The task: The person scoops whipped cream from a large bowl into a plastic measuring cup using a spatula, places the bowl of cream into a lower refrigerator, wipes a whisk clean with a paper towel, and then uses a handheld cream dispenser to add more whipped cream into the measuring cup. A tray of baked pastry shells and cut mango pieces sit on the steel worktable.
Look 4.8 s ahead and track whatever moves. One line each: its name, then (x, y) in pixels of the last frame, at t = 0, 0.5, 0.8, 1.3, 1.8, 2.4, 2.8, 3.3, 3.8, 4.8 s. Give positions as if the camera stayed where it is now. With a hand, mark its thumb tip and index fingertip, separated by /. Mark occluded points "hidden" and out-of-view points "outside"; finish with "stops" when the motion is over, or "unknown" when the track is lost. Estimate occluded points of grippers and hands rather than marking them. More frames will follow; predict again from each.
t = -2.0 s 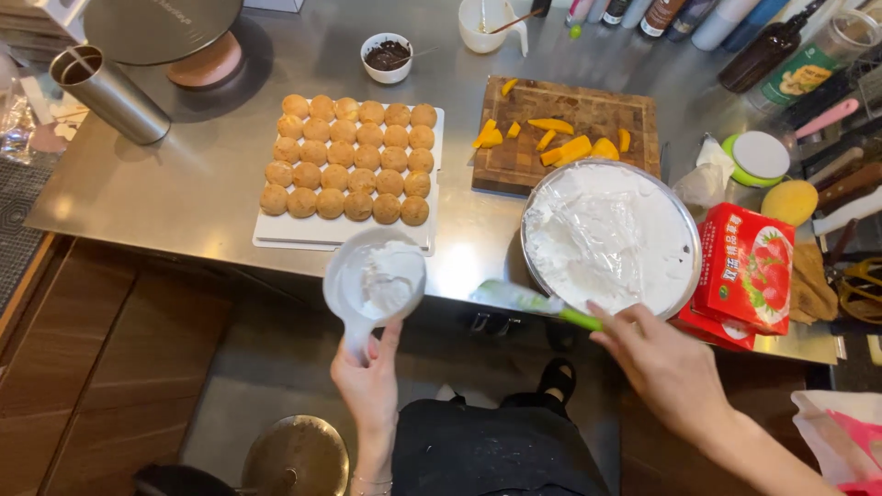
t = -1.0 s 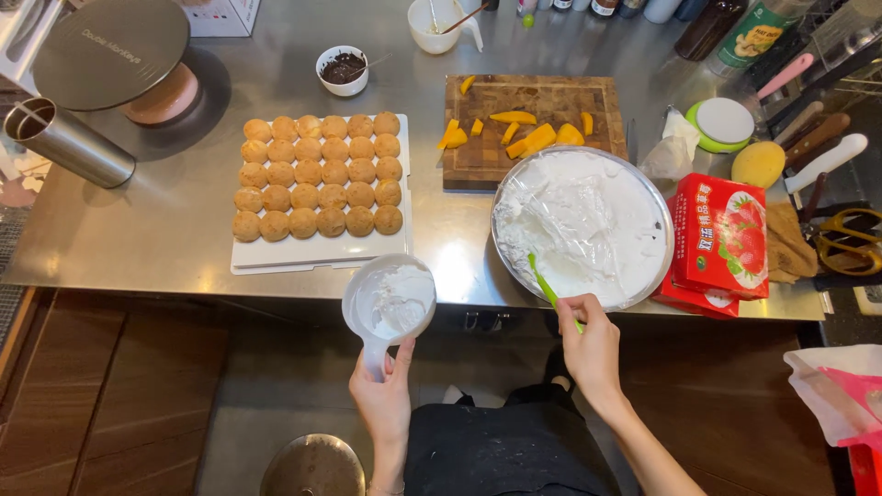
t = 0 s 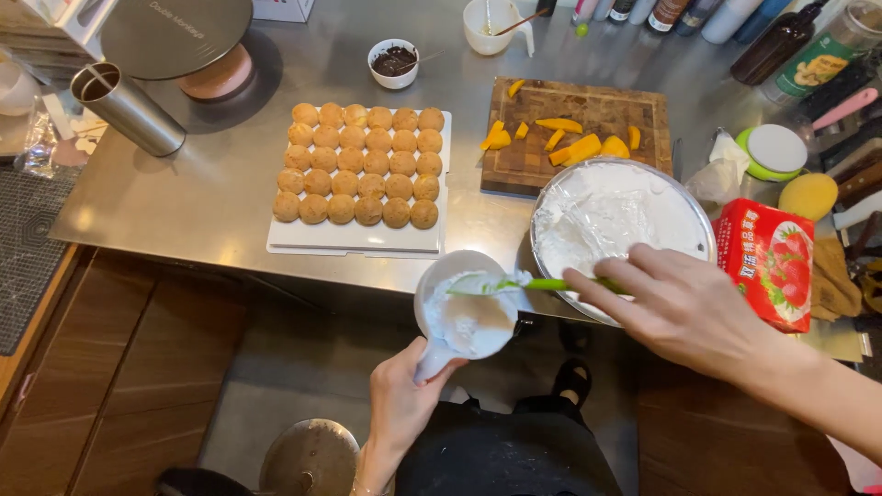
white plastic measuring cup of whipped cream: (466, 306) (483, 289) (501, 301) (472, 265) (464, 273) (478, 218) (472, 196) stops
green spatula: (526, 284) (517, 274) (525, 245) (526, 275) (492, 305) (525, 192) stops
clear plastic wrap: (609, 225) (609, 225) (609, 225) (609, 225) (609, 225) (622, 233) (642, 212) (618, 248) (613, 256) (630, 251)
left hand: (459, 355)/(435, 354) (477, 344)/(449, 347) (488, 355)/(475, 335) (484, 320)/(474, 321) (475, 315)/(464, 322) (503, 246)/(490, 247) (503, 242)/(478, 245) (515, 259)/(518, 271) (524, 291)/(525, 293) (653, 192)/(640, 186)
right hand: (609, 306)/(570, 269) (556, 284)/(553, 276) (581, 260)/(562, 233) (569, 279)/(574, 326) (526, 303)/(540, 299) (666, 231)/(678, 221) (585, 266)/(585, 255) (554, 345)/(550, 333) (686, 339)/(665, 336) (725, 330)/(713, 320)

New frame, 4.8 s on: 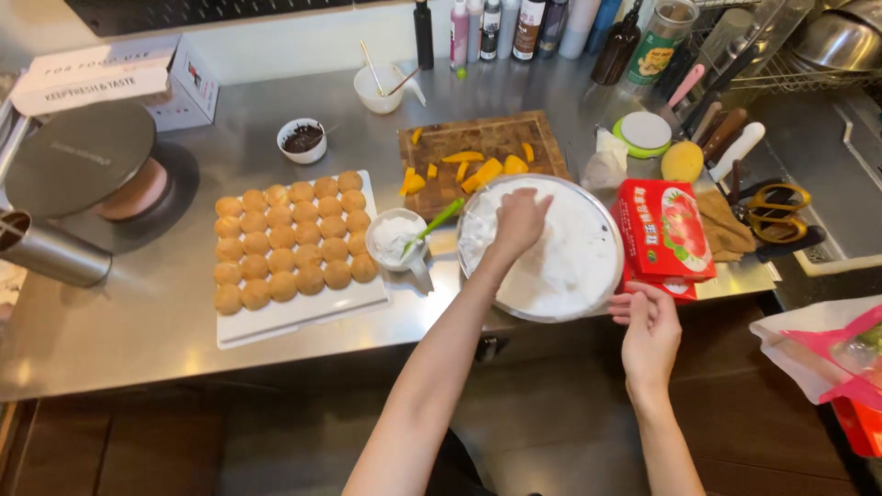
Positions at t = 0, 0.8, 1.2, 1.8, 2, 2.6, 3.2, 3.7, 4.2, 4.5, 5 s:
white plastic measuring cup of whipped cream: (397, 240) (399, 235) (365, 217) (363, 233) (325, 220) (330, 192) (327, 213) (351, 220) (370, 234) (401, 241) (402, 257)
green spatula: (433, 226) (415, 223) (403, 204) (431, 231) (464, 234) (458, 252) (490, 271) (536, 302) (534, 271) (442, 265) (439, 207)
clear plastic wrap: (537, 251) (481, 194) (481, 194) (481, 194) (481, 194) (481, 194) (481, 194) (481, 194) (481, 194) (481, 194) (527, 234)
left hand: (544, 195)/(533, 193) (418, 264)/(415, 273) (345, 250)/(344, 256) (343, 276)/(342, 281) (318, 264)/(319, 261) (329, 254)/(316, 248) (327, 250)/(313, 273) (344, 257)/(324, 278) (360, 267)/(354, 280) (391, 281)/(388, 279) (433, 291)/(427, 304)
right hand: (633, 295)/(624, 289) (437, 218)/(436, 208) (462, 196)/(424, 172) (468, 224)/(468, 237) (498, 231)/(508, 238) (482, 257)/(474, 283) (506, 279)/(509, 255) (535, 292)/(544, 291) (540, 262)/(540, 263) (444, 253)/(445, 241) (539, 207)/(551, 199)

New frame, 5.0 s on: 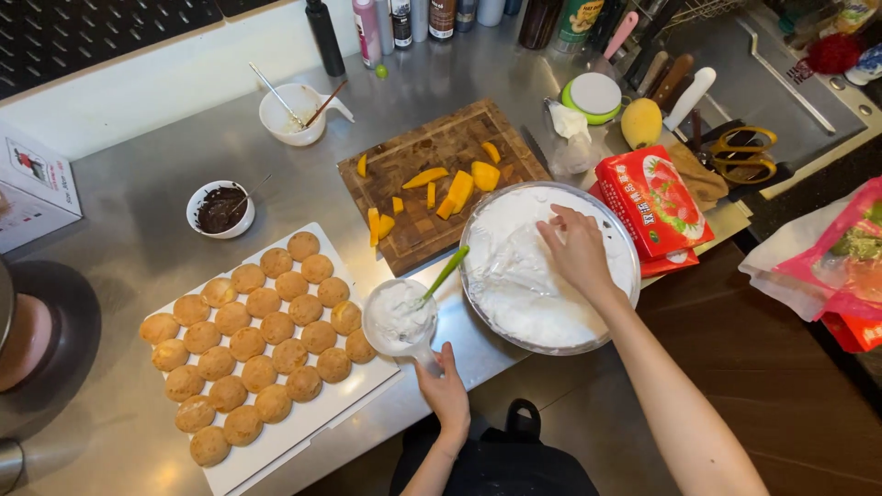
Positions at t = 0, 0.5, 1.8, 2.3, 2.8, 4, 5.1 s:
large metal bowl of whipped cream: (549, 269) (549, 269) (549, 347) hidden hidden (622, 371) (633, 349)
clear plastic wrap: (537, 262) (538, 290) (517, 358) hidden hidden (597, 384) (611, 359)
dark refrigerator door: hidden hidden hidden (645, 319) (712, 379) (746, 328) (746, 328)
left hand: (448, 346)/(445, 361) (453, 361)/(446, 358) (542, 431)/(523, 412) unknown
right hand: (544, 230)/(552, 215) (519, 392)/(511, 376) (613, 350)/(604, 359) (510, 375)/(506, 354) outside/(689, 487) (626, 403)/(627, 410) (640, 366)/(648, 373)

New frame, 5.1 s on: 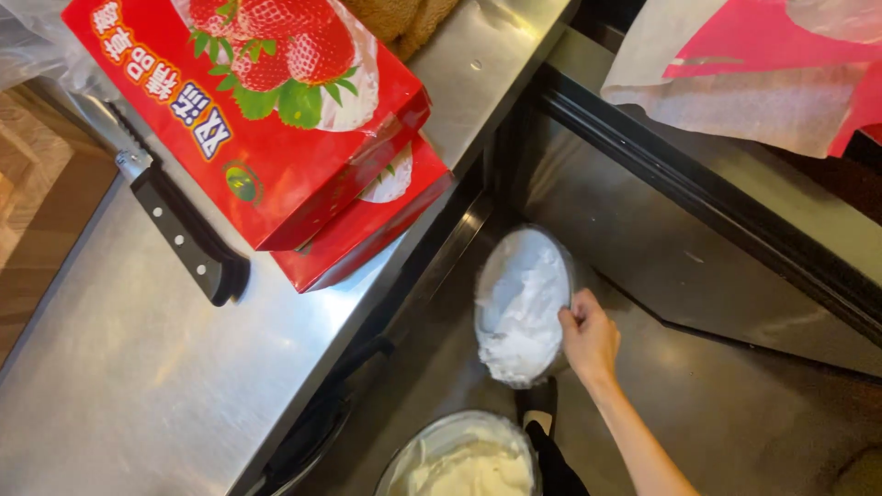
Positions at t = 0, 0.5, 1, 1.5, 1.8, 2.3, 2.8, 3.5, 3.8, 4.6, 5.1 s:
large metal bowl of whipped cream: (524, 306) (407, 290) hidden hidden hidden hidden hidden hidden hidden hidden hidden
clear plastic wrap: (521, 311) (404, 294) hidden hidden hidden hidden hidden hidden hidden hidden hidden
dark refrigerator door: (696, 234) (696, 234) (696, 234) (696, 234) (696, 234) (595, 356) hidden hidden hidden hidden hidden
bowl of pale yellow cream: hidden hidden (444, 387) (416, 257) (410, 226) hidden hidden hidden hidden hidden hidden
right hand: (562, 309)/(576, 316) (430, 274)/(434, 276) (508, 296)/(527, 306) (459, 244)/(459, 234) (621, 248)/(623, 220) (611, 413)/(675, 389) (399, 228)/(420, 188) unknown

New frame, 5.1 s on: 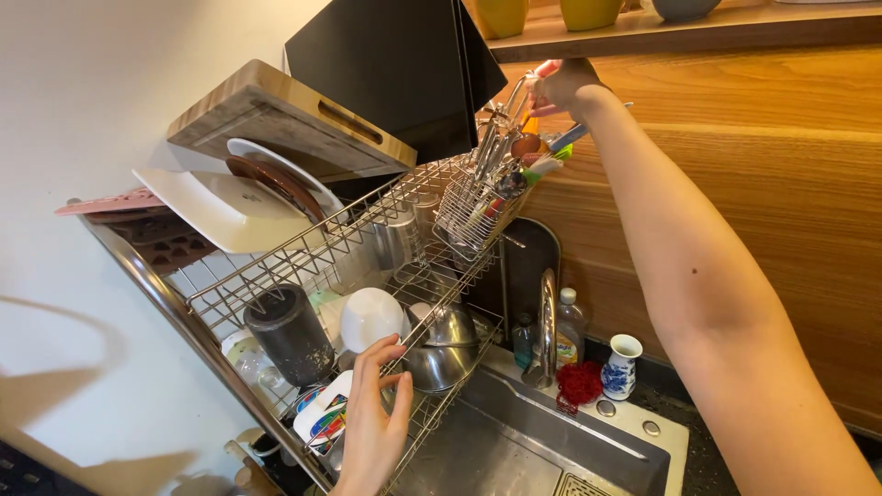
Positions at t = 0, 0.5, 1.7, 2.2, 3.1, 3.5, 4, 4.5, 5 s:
metal beater whisk: (513, 110) (497, 145) outside outside outside outside hidden hidden hidden
left hand: (406, 375)/(401, 348) (400, 395)/(398, 373) outside outside outside outside unknown
right hand: (526, 88)/(534, 77) (505, 165)/(510, 164) outside outside outside outside unknown

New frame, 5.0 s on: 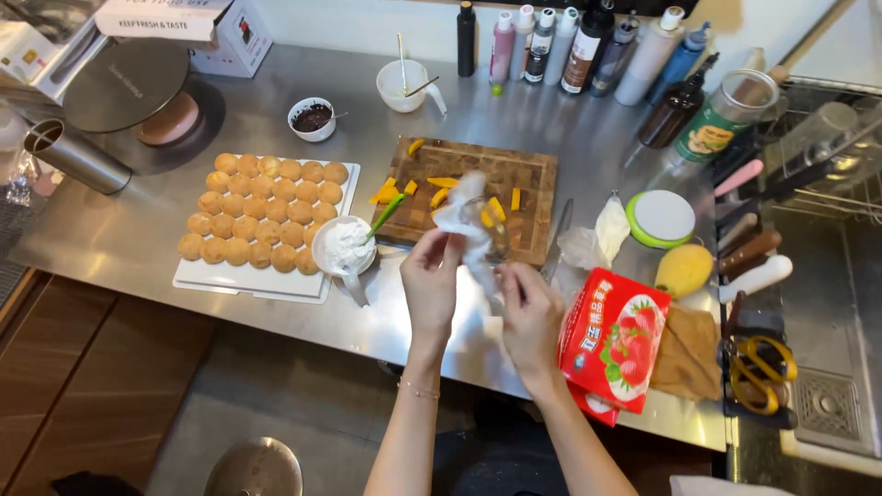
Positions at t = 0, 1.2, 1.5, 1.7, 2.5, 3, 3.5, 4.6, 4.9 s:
metal beater whisk: (489, 245) (521, 287) (537, 428) outside hidden hidden hidden hidden hidden
white paper towel: (464, 227) (510, 300) (549, 449) outside outside hidden hidden hidden hidden
left hand: (453, 242)/(458, 239) (509, 291)/(512, 279) (523, 443)/(526, 425) outside outside unknown
right hand: (505, 271)/(505, 268) (531, 298)/(539, 280) (562, 476)/(586, 466) outside unknown

